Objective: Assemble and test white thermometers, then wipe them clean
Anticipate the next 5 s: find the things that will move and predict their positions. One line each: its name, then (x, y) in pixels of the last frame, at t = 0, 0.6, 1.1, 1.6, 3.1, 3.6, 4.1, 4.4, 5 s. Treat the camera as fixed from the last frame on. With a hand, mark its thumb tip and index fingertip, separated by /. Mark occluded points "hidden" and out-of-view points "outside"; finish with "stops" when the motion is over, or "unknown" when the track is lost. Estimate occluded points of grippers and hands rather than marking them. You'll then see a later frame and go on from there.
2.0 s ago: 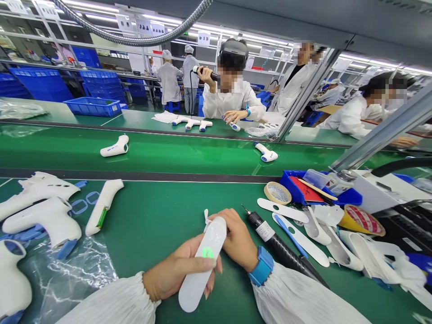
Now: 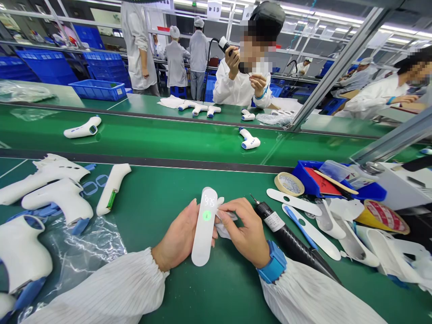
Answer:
white thermometer with light-up button: (205, 226) (206, 227) (205, 228) (204, 226) (204, 231) (204, 232) (208, 229) (206, 221) (206, 215)
white wiping cloth: (224, 221) (222, 221) (223, 226) hidden (224, 219) (228, 212) (231, 212) (231, 212) (217, 240)
left hand: (197, 197)/(221, 203) (199, 198)/(220, 210) (197, 199)/(221, 209) (198, 198)/(215, 216) (200, 200)/(218, 220) (213, 211)/(218, 217) (222, 236)/(220, 218) (219, 229)/(217, 206) (217, 227)/(210, 201)
right hand: (222, 212)/(218, 214) (216, 212)/(216, 217) (215, 220)/(212, 222) (214, 222)/(210, 226) (233, 210)/(230, 214) (235, 198)/(233, 200) (238, 196)/(237, 199) (240, 199)/(238, 202) (217, 221)/(215, 220)

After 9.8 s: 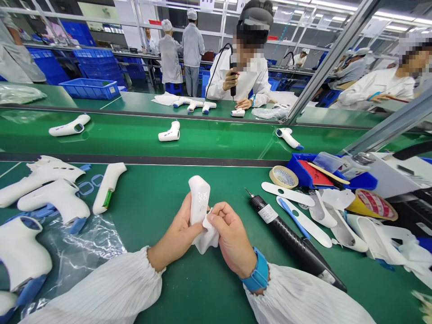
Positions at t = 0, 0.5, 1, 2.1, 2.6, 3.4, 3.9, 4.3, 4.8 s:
left hand: (213, 218)/(207, 192) (207, 220)/(199, 190) (208, 223)/(200, 190) (208, 221)/(201, 186) (210, 218)/(206, 189) (211, 211)/(211, 205) (211, 214)/(210, 198) (211, 212)/(209, 196) (208, 208)/(209, 203)
right hand: (208, 213)/(214, 214) (204, 215)/(212, 213) (206, 217)/(211, 218) (206, 213)/(213, 216) (209, 212)/(214, 214) (218, 208)/(222, 209) (217, 210)/(220, 209) (215, 208)/(219, 208) (215, 207)/(220, 206)

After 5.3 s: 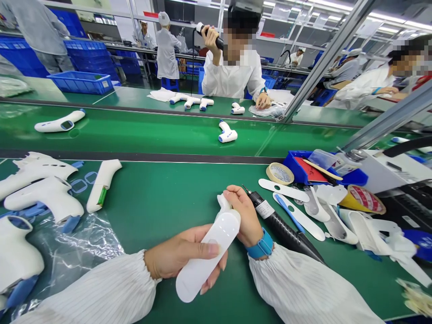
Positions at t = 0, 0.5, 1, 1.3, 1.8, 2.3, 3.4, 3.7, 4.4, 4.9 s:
white thermometer with light-up button: (209, 254) (203, 233) (197, 213) (198, 213) (196, 214) (196, 215) (198, 216) (200, 217) stops
white wiping cloth: (223, 202) (225, 215) (220, 216) (220, 218) (220, 218) (220, 218) (217, 220) (217, 225) stops
left hand: (221, 247)/(224, 250) (217, 232)/(217, 224) (211, 223)/(207, 206) (210, 222)/(207, 205) (210, 220)/(206, 205) (209, 221)/(207, 207) (211, 224)/(208, 205) (213, 226)/(212, 197) (217, 229)/(214, 198) (217, 232)/(216, 200)
right hand: (225, 190)/(229, 189) (225, 190)/(229, 189) (224, 192)/(228, 190) (224, 193)/(226, 191) (223, 194)/(225, 192) (222, 194)/(225, 192) (217, 197)/(221, 193) (212, 204)/(214, 195) (209, 208)/(212, 197) (210, 208)/(213, 206)

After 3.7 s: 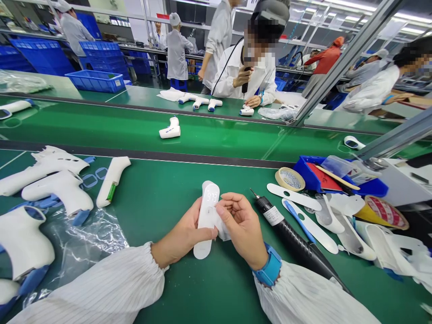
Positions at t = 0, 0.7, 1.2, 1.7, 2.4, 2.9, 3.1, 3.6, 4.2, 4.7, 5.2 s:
white wiping cloth: (224, 229) (223, 226) (224, 229) (224, 229) (225, 229) (224, 228) (224, 227) (225, 226) (229, 219) stops
left hand: (220, 230)/(219, 199) (224, 233)/(222, 201) (225, 237)/(223, 203) (224, 238)/(223, 204) (224, 238)/(224, 205) (220, 234)/(221, 207) (219, 233)/(220, 210) (219, 231)/(219, 212) (218, 211)/(218, 212) (220, 215)/(221, 215) (222, 219)/(220, 214)
right hand: (220, 207)/(222, 197) (216, 211)/(220, 200) (218, 211)/(221, 209) (218, 211)/(221, 211) (219, 213)/(221, 213) (219, 207)/(224, 207) (221, 203)/(227, 205) (220, 205)/(226, 204) (229, 197)/(234, 196) (230, 195)/(233, 190) (229, 196)/(230, 189)

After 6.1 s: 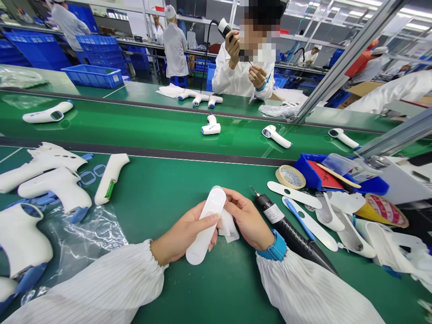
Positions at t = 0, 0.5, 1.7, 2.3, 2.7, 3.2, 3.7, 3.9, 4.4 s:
white wiping cloth: (228, 226) (229, 226) (229, 221) (223, 238) stops
left hand: (220, 213)/(220, 217) (225, 226)/(223, 213) (223, 229)/(220, 207) (221, 225)/(219, 205) (224, 229)/(222, 204) (223, 231)/(221, 205) (224, 232)/(223, 202) (223, 232)/(223, 203) (223, 225)/(222, 203)
right hand: (221, 199)/(217, 190) (221, 200)/(216, 190) (226, 198)/(225, 191) (210, 214)/(218, 210) (209, 217)/(218, 212) (210, 217)/(219, 213) (211, 217)/(219, 213) (210, 217)/(218, 213) (214, 215)/(220, 212)

